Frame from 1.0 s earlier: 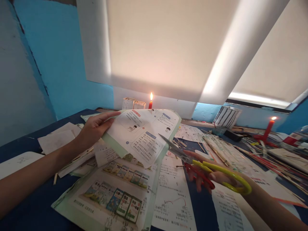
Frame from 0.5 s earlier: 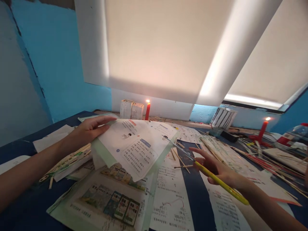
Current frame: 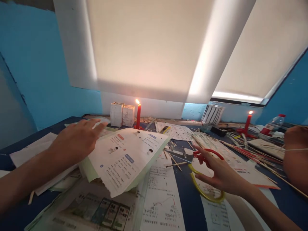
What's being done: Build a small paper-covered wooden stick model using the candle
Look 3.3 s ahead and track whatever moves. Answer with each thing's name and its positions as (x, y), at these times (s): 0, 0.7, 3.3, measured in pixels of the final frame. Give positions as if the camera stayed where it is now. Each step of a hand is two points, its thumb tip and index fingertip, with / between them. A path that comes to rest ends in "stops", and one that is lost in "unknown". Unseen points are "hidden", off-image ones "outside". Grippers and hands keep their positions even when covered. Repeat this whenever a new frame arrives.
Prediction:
scissors with red and yellow handles: (196, 164) (210, 163) hidden
right hand: (197, 173)/(194, 146) (205, 160)/(215, 145) unknown

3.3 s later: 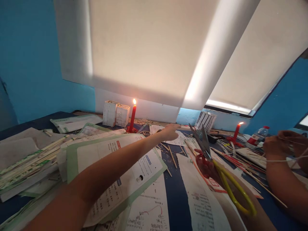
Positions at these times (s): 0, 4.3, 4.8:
green-bordered textbook page: (118, 170) (135, 167) (140, 170)
left hand: (178, 136)/(183, 130) (114, 182)/(117, 171) (115, 188)/(119, 172)

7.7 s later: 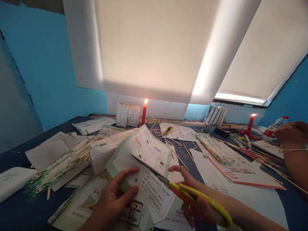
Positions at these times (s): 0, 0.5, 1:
scissors with red and yellow handles: (172, 185) (169, 182) (167, 182)
right hand: (197, 200)/(167, 174) (187, 193)/(164, 174) (173, 188)/(157, 179)

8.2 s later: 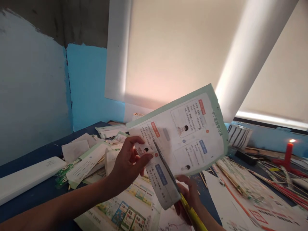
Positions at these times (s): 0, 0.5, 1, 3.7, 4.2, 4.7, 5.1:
scissors with red and yellow handles: hidden hidden (180, 190) (215, 168) stops
green-bordered textbook page: (180, 138) (169, 140) (158, 144) (177, 189) stops
narrow printed paper strip: (156, 176) (160, 180) (165, 187) hidden hidden (161, 171) (149, 192)
thin wooden stick: hidden hidden hidden hidden (191, 175) (187, 166) (178, 152)
left hand: (150, 153)/(141, 146) (156, 157)/(145, 152) (159, 164)/(151, 157) unknown

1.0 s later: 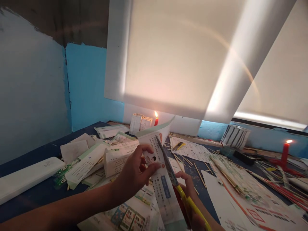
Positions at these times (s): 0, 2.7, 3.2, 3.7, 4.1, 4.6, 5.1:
scissors with red and yellow handles: (179, 189) (213, 168) stops
green-bordered textbook page: (158, 144) (177, 187) stops
narrow printed paper strip: (165, 186) hidden hidden (160, 171) (149, 192) stops
thin wooden stick: hidden hidden (190, 175) (186, 166) (177, 152) (197, 141) (177, 146)
right hand: (174, 190)/(167, 179) (175, 160)/(178, 160) (182, 158)/(181, 158) (182, 156)/(181, 156) (182, 153)/(181, 153) (199, 140)/(199, 139) (177, 152)/(177, 156)

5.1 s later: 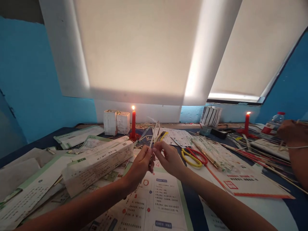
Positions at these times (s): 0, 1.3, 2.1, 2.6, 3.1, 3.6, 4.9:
thin wooden stick: (154, 142) (133, 140) (135, 167) (138, 163) (136, 162) (137, 165) (145, 184)
thin wooden stick: hidden (182, 161) (167, 147) (170, 146) (166, 148) (152, 155) (155, 155)
left hand: (156, 148)/(153, 157) (131, 139)/(126, 149) (145, 155)/(142, 165) (142, 159)/(140, 166) (141, 158)/(139, 166) (145, 158)/(145, 166) (155, 178)/(146, 170)
right hand: (154, 149)/(155, 153) (173, 137)/(175, 128) (160, 146)/(160, 144) (168, 143)/(164, 143) (162, 148)/(159, 146) (153, 161)/(146, 150) (149, 177)/(146, 168)

